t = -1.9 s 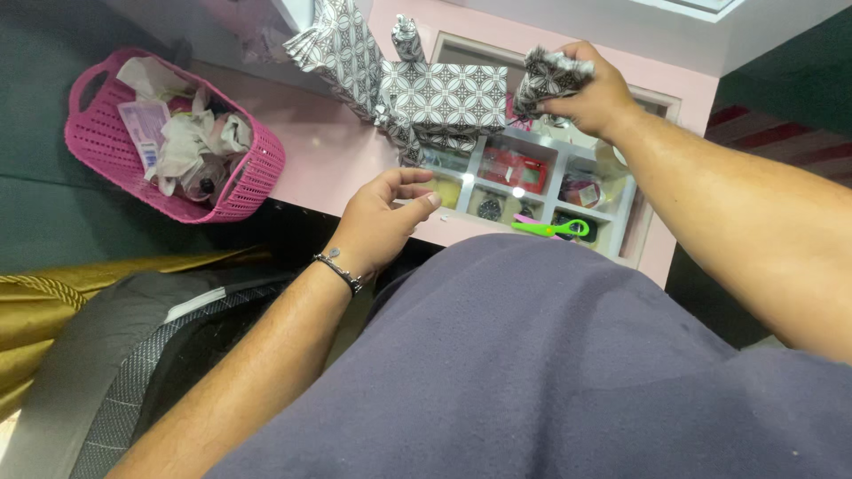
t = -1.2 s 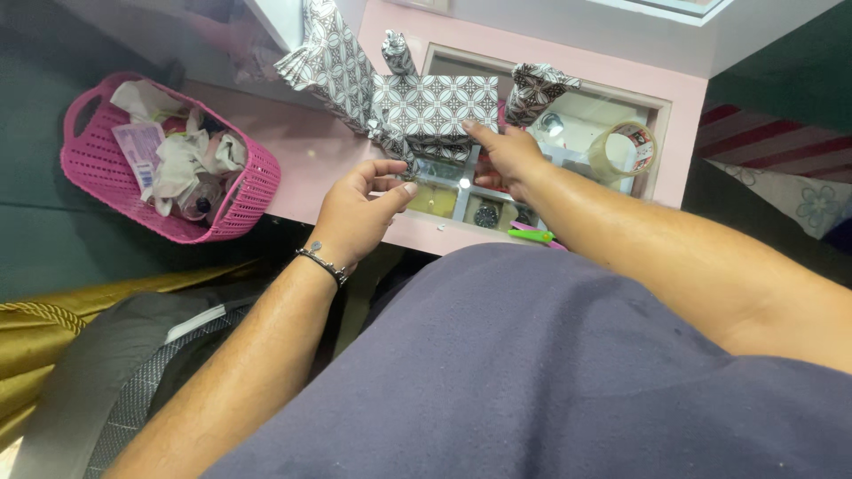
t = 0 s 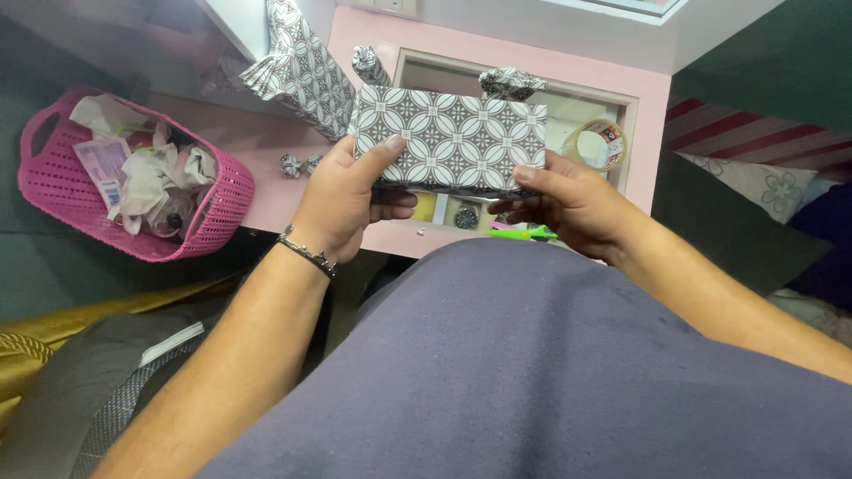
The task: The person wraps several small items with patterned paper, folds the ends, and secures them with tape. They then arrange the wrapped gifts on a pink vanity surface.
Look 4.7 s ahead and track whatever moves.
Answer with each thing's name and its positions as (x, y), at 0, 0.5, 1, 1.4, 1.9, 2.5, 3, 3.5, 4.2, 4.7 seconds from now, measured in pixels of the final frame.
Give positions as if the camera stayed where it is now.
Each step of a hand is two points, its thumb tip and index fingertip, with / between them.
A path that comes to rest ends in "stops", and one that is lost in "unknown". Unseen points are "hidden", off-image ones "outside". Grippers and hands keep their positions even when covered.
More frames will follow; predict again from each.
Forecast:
long wrapped box: (450, 141) (485, 168) (483, 181) (564, 145) (522, 188) (505, 189) (522, 181) (528, 170) (513, 173) (511, 179)
left hand: (393, 145)/(399, 143) (392, 153)/(402, 136) (420, 161)/(421, 147) (442, 113)/(458, 132) (416, 128)/(444, 145) (478, 150)/(443, 129) (421, 141)/(436, 142) (384, 119)/(433, 177) (430, 140)/(423, 185) (440, 162)/(433, 186)
right hand: (518, 171)/(496, 163) (529, 229)/(560, 99) (551, 163)/(541, 138) (441, 233)/(455, 112) (568, 159)/(560, 110) (492, 182)/(511, 99) (544, 207)/(563, 102) (592, 137)/(546, 126) (571, 156)/(553, 188) (550, 176)/(543, 175)

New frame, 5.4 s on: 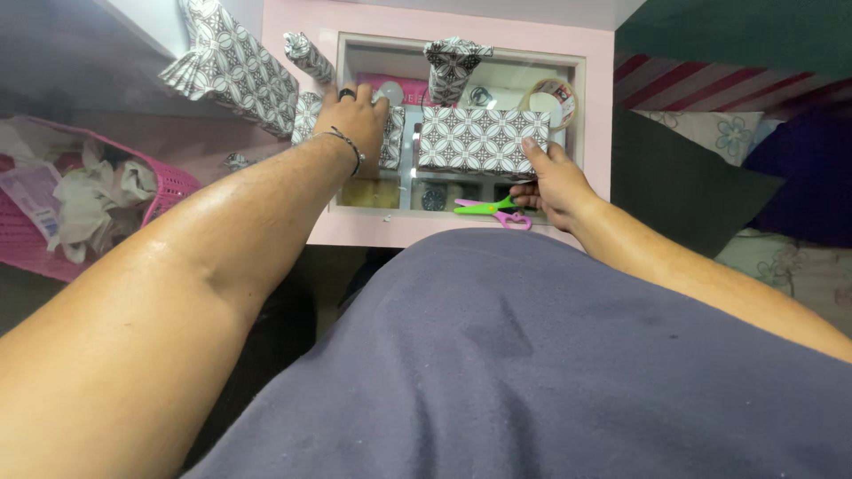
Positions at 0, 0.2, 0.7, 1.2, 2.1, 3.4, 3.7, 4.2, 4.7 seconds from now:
long wrapped box: (482, 142) (469, 132) (440, 133) hidden hidden hidden hidden hidden hidden
flat wrapped box: (349, 130) (366, 143) (327, 179) (366, 162) (332, 192) hidden hidden (393, 202) (358, 220)
left hand: (365, 166)/(378, 97) (366, 179)/(382, 97) (379, 206)/(348, 124) (388, 197)/(358, 101) (328, 131)/(355, 128) (428, 161)/(404, 134) (405, 150)/(388, 124) (404, 199)/(377, 110) (387, 124)/(386, 147)
right hand: (524, 140)/(519, 151) (514, 134)/(507, 142) (480, 155)/(489, 142) (465, 134)/(449, 112) (467, 153)/(462, 87) (417, 208)/(403, 103) (460, 173)/(450, 88) (515, 114)/(490, 124) (436, 182)/(440, 89)

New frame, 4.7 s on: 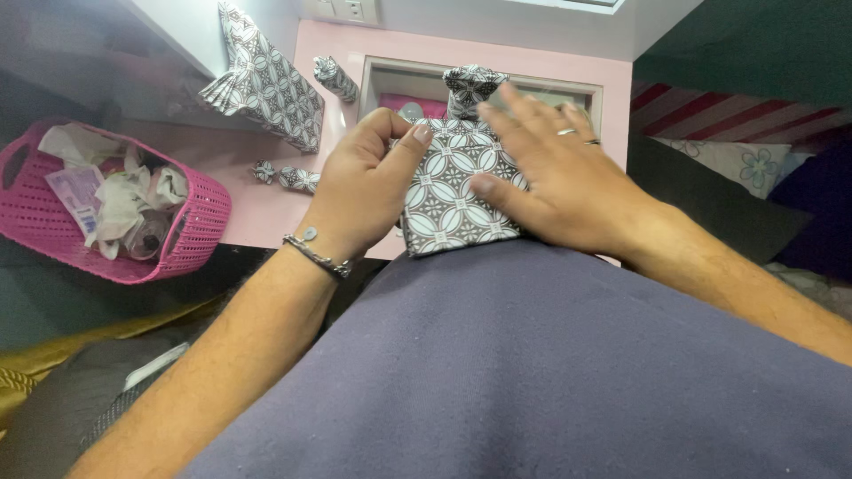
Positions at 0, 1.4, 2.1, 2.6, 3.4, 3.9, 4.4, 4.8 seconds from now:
long wrapped box: hidden hidden hidden hidden (469, 133) (466, 129) (469, 150) (472, 165)
flat wrapped box: (459, 186) (462, 150) (470, 140) (471, 152) (449, 202) (449, 198) (475, 139) (471, 131)
green and pink scissors: (514, 211) (514, 211) (514, 211) (514, 211) (514, 211) (536, 210) (541, 197) (534, 201)
left hand: (424, 131)/(421, 154) (432, 160)/(408, 137) (452, 175)/(406, 104) (428, 193)/(436, 113) (406, 243)/(414, 168) (409, 241)/(406, 167) (431, 175)/(440, 100) (440, 151)/(413, 114)
right hand: (467, 188)/(475, 101) (499, 167)/(501, 139) (499, 170)/(543, 108) (501, 197)/(503, 115) (492, 174)/(505, 95) (519, 242)/(529, 197) (541, 184)/(544, 165) (511, 142)/(509, 142)

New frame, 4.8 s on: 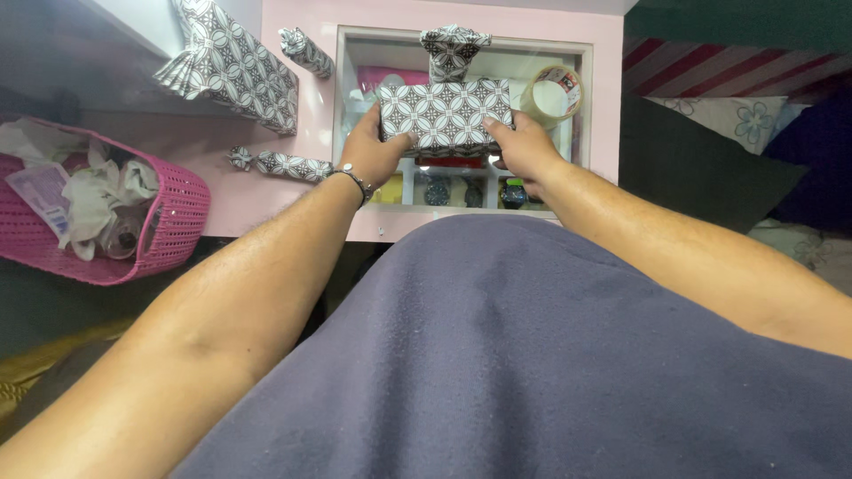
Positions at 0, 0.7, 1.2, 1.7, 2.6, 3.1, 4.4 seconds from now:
flat wrapped box: (446, 113) (444, 119) (418, 119) stops
large wrapped gift with pleated top: (234, 69) (234, 69) (234, 69) (223, 77) (418, 107) (419, 106) (407, 172)
left hand: (414, 136)/(385, 98) (411, 135)/(403, 122) (355, 153)/(330, 129) (254, 107)/(231, 110) (400, 115)/(408, 103) (413, 133)/(417, 111) (336, 153)/(345, 120)
right hand: (487, 122)/(487, 122) (501, 128)/(493, 127) (506, 138)/(511, 131) (520, 172)/(514, 162) (463, 138)/(434, 136) (453, 181)/(437, 132) (510, 137)/(487, 118)

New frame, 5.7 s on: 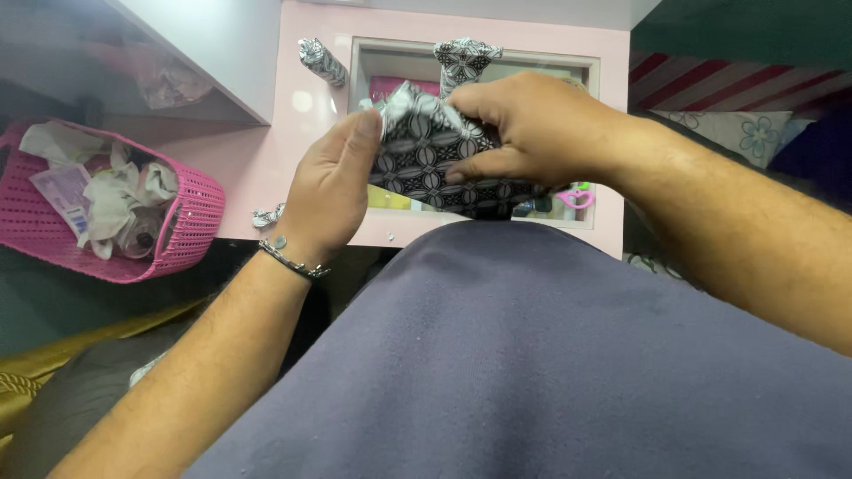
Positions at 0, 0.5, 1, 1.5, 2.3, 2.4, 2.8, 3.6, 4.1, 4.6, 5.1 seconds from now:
small wrapped gift with fan top: (465, 61) (465, 61) (465, 61) (465, 61) (465, 61) (465, 61) (465, 61) (470, 36) (471, 39) (472, 53) (472, 53)
large wrapped gift with pleated top: (437, 157) (418, 132) (405, 107) (435, 132) (469, 151) (452, 148) (357, 33) (401, 39) (403, 39) (413, 52) (413, 52)
wrapped cylinder with twisted tip: (321, 61) (321, 61) (321, 61) (321, 61) (321, 61) (321, 61) (321, 61) (321, 61) (321, 61) (321, 61) (292, 28)
left hand: (375, 112)/(404, 121) (355, 107)/(360, 107) (329, 119)/(335, 124) (360, 132)/(368, 117) (410, 191)/(384, 117) (402, 183)/(399, 100) (342, 63)/(321, 18) (374, 67)/(367, 44) (385, 60)/(378, 14) (327, 112)/(289, 87) (322, 42)/(294, 37)
right hand: (456, 178)/(449, 127) (473, 125)/(454, 73) (498, 116)/(492, 64) (512, 106)/(494, 121) (510, 125)/(498, 100) (486, 132)/(477, 104) (599, 37)/(569, 43) (458, 65)/(469, 22) (459, 67)/(474, 9) (505, 77)/(527, 31) (569, 133)/(567, 119)

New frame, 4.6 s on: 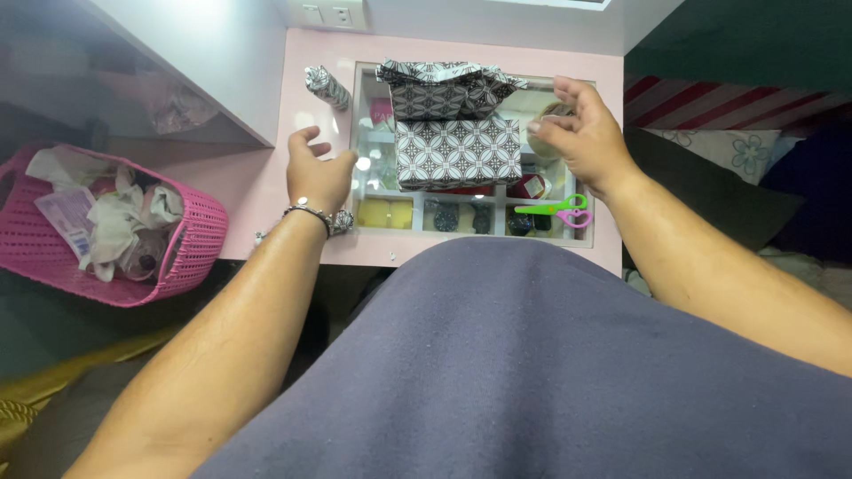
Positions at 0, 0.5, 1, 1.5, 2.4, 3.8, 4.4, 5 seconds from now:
wrapped cylinder with twisted tip: (328, 88) (326, 92) (416, 188) (413, 210) (399, 199) (363, 146) (381, 130) (384, 131)
left hand: (351, 158)/(314, 132) (348, 89)/(320, 84) (428, 142)/(424, 157) (380, 150)/(415, 174) (376, 150)/(399, 165) (378, 159)/(372, 138) (395, 153)/(385, 125) (396, 153)/(386, 135)
right hand: (533, 130)/(554, 83) (599, 188)/(595, 172) (437, 234)/(445, 190) (436, 242)/(444, 236) (456, 221)/(437, 175) (515, 187)/(513, 175) (525, 188)/(521, 177) (527, 188)/(522, 178)

